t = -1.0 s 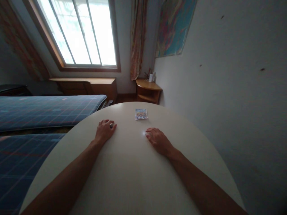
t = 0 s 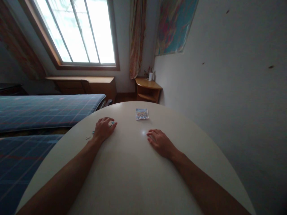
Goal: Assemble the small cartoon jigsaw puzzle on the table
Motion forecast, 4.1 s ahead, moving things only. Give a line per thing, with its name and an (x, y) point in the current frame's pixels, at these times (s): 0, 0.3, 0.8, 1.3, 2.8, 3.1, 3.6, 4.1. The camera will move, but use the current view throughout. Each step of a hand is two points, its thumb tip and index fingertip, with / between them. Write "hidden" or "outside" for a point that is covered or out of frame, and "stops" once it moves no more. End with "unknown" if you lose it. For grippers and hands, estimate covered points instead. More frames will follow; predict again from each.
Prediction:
left hand: (116, 124)/(114, 121) (116, 125)/(114, 126) (112, 131)/(101, 124) (118, 125)/(117, 120) unknown
right hand: (149, 138)/(147, 136) (149, 139)/(146, 135) (149, 139)/(146, 136) (148, 139)/(146, 135) (145, 143)/(147, 130) stops

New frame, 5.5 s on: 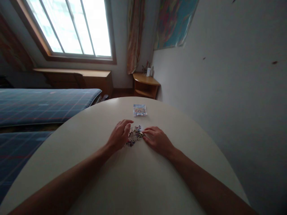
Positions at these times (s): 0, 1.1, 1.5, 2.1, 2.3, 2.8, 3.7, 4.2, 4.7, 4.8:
pinkish jigsaw piece: hidden hidden hidden (144, 136) (145, 136) (149, 130) hidden hidden hidden hidden
left hand: (130, 124)/(134, 124) (141, 139)/(145, 136) (140, 138)/(142, 138) (141, 137)/(143, 137) (139, 135)/(141, 134) (136, 134)/(139, 132) (135, 133)/(137, 133) (135, 134)/(138, 134) (141, 137)/(145, 136) (140, 136)/(145, 135)
right hand: (144, 137)/(142, 133) (145, 139)/(144, 138) (145, 138)/(143, 137) (146, 138)/(145, 137) (146, 138)/(146, 138) (151, 130)/(149, 129) (147, 134)/(144, 133) (146, 136)/(143, 134) (147, 133)/(144, 132) (146, 133)/(144, 132)

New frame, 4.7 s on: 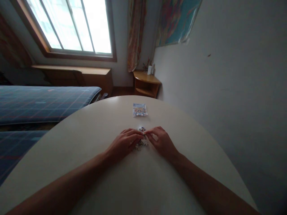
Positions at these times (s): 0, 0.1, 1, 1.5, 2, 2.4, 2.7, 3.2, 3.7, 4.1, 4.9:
black and white jigsaw piece: (143, 133) (143, 134) (127, 129) hidden hidden hidden hidden hidden hidden hidden (125, 128)
light blue jigsaw piece: hidden hidden hidden hidden hidden hidden (133, 131) (142, 133) (143, 135) (142, 136) (123, 125)
left hand: (140, 139)/(144, 139) (140, 139)/(145, 138) (125, 129)/(128, 128) (127, 130)/(129, 130) (127, 130)/(130, 129) (132, 130)/(133, 131) (132, 130)/(132, 131) (139, 136)/(140, 134) (140, 137)/(143, 135) (139, 137)/(140, 136) (121, 124)/(121, 124)
right hand: (147, 135)/(144, 134) (146, 135)/(143, 134) (145, 147)/(144, 142) (145, 146)/(144, 143) (145, 146)/(144, 143) (145, 145)/(143, 143) (146, 140)/(144, 140) (146, 136)/(143, 134) (145, 137)/(144, 135) (146, 136)/(145, 134) (146, 140)/(145, 141)

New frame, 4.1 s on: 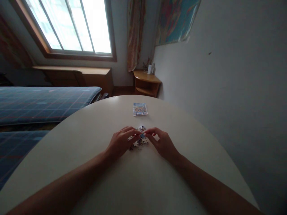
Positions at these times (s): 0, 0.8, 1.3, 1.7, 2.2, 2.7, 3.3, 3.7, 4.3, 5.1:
light blue jigsaw piece: (143, 134) (123, 124) stops
dark blue and white jigsaw piece: hidden hidden hidden hidden (144, 139) (144, 137) (142, 134) (147, 131) (152, 127) (152, 128)
left hand: (140, 136)/(141, 134) (121, 124)/(122, 124) (122, 124)/(124, 122) (137, 133)/(140, 131) (140, 138)/(143, 138) (141, 138)/(143, 137) (140, 135)/(141, 135) (139, 135)/(140, 135) (137, 136)/(139, 133) (134, 134)/(136, 134)
right hand: (146, 135)/(145, 133) (147, 139)/(145, 139) (146, 144)/(145, 141) (147, 140)/(146, 141) (146, 141)/(146, 142) (144, 140)/(146, 137) (145, 138)/(142, 133) (147, 134)/(147, 129) (154, 129)/(153, 125) (156, 129)/(154, 126)

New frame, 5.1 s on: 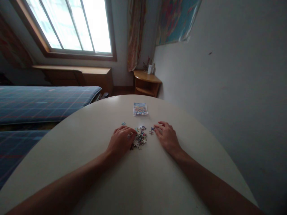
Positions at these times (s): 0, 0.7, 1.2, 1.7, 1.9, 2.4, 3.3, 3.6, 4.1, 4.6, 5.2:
multicolored jigsaw piece: hidden hidden (141, 132) (141, 132) (142, 131) (153, 127) (158, 127) stops
left hand: (134, 134)/(137, 134) (133, 129)/(134, 130) (139, 133)/(140, 133) (140, 133)/(139, 132) (138, 132)/(138, 132) (135, 132)/(136, 131) (133, 133)/(134, 132) (133, 133)/(135, 131) (135, 132)/(138, 130) (140, 136)/(142, 134) (141, 137)/(143, 136)
right hand: (156, 128)/(154, 126) (147, 134)/(144, 131) (143, 140)/(141, 133) (143, 141)/(141, 134) (144, 138)/(143, 132) (153, 129)/(153, 126) (160, 129)/(160, 127) (159, 129)/(158, 128) (150, 133)/(148, 128) (144, 139)/(143, 134) (144, 139)/(145, 139)

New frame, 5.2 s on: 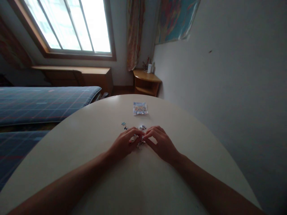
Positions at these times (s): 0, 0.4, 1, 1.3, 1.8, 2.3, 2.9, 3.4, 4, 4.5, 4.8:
multicolored jigsaw piece: (142, 138) (143, 137) (143, 137) (143, 137) (154, 132) (156, 132) hidden hidden hidden hidden hidden
pale blue-green jigsaw piece: hidden hidden hidden hidden hidden hidden hidden (136, 131) (141, 133) (142, 135) (146, 131)
left hand: (141, 138)/(143, 136) (142, 138)/(143, 136) (142, 138)/(142, 138) (141, 137)/(142, 137) (137, 134)/(140, 130) (138, 136)/(142, 133) (137, 135)/(140, 134) (134, 132)/(136, 131) (140, 134)/(139, 133) (141, 134)/(140, 135) (138, 133)/(138, 133)
right hand: (144, 139)/(145, 139) (144, 139)/(146, 140) (144, 139)/(145, 138) (145, 138)/(145, 137) (155, 132)/(155, 132) (157, 132)/(157, 134) (146, 139)/(144, 136) (145, 141)/(143, 138) (144, 141)/(143, 136) (144, 138)/(143, 136) (148, 133)/(147, 131)

